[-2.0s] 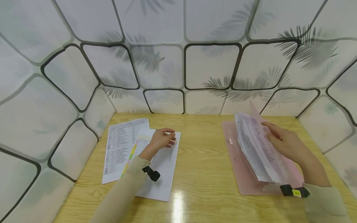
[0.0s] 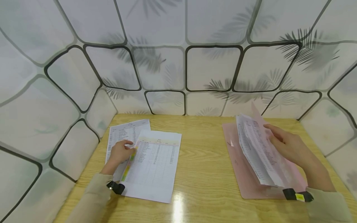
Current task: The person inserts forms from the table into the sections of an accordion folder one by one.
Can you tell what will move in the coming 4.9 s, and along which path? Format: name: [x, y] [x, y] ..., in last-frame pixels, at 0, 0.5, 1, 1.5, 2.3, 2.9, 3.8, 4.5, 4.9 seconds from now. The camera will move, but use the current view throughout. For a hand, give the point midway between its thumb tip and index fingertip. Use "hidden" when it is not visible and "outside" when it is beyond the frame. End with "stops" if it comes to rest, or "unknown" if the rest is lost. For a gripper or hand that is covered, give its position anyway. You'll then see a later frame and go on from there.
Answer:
form with yellow-green colored edge: [151, 165] [152, 165] [155, 165] [163, 163] [184, 155] [199, 155] [211, 150] [218, 147] [217, 148]
left hand: [134, 147] [134, 152] [138, 150] [144, 150] [162, 142] [177, 141] [189, 137] [194, 135] [193, 135]

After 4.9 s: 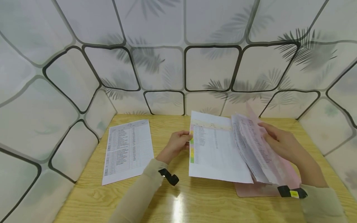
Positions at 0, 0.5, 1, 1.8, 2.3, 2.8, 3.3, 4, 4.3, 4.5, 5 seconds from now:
form with yellow-green colored edge: [216, 147] [223, 150] [227, 151] [232, 151] [232, 151] [234, 152] [235, 153] [239, 154] [239, 155] stops
left hand: [193, 135] [200, 138] [204, 140] [210, 142] [209, 139] [212, 138] [217, 139] [223, 140] [225, 141] [226, 141] [229, 142]

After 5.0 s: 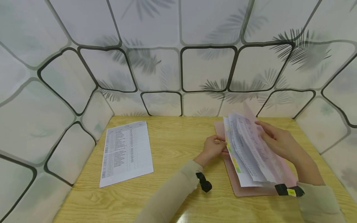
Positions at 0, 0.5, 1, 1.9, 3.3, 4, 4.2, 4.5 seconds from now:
left hand: [226, 142] [228, 144] [230, 144] [230, 144] [177, 132] [152, 134] [146, 135] [135, 137]

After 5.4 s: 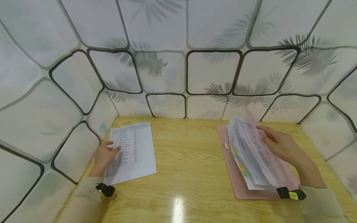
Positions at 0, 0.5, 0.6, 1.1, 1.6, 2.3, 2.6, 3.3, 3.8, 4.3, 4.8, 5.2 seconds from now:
white printed form: [130, 153] [130, 153] [130, 153] [130, 153] [136, 152] [153, 149] [160, 149] [176, 148] [189, 151] [197, 152] [201, 153] [201, 154]
left hand: [115, 145] [113, 150] [112, 150] [111, 151] [116, 148] [135, 144] [142, 144] [158, 143] [171, 143] [178, 142] [181, 144] [182, 143]

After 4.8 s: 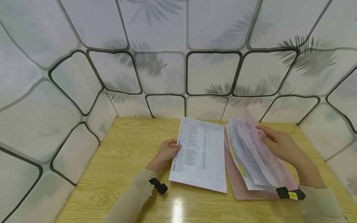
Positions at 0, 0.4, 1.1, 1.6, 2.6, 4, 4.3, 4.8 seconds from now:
white printed form: [201, 154] [201, 155] [206, 153] [209, 152] [219, 157] [226, 159] [228, 159] [230, 158]
left hand: [181, 144] [182, 144] [186, 144] [189, 144] [197, 149] [206, 152] [210, 152] [214, 150]

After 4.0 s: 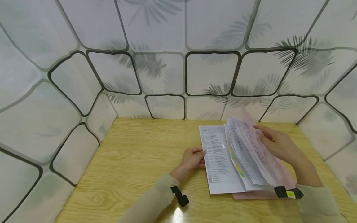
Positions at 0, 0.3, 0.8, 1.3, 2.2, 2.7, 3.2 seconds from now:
left hand: [206, 151] [209, 152] [213, 150] [217, 151] [225, 151] stops

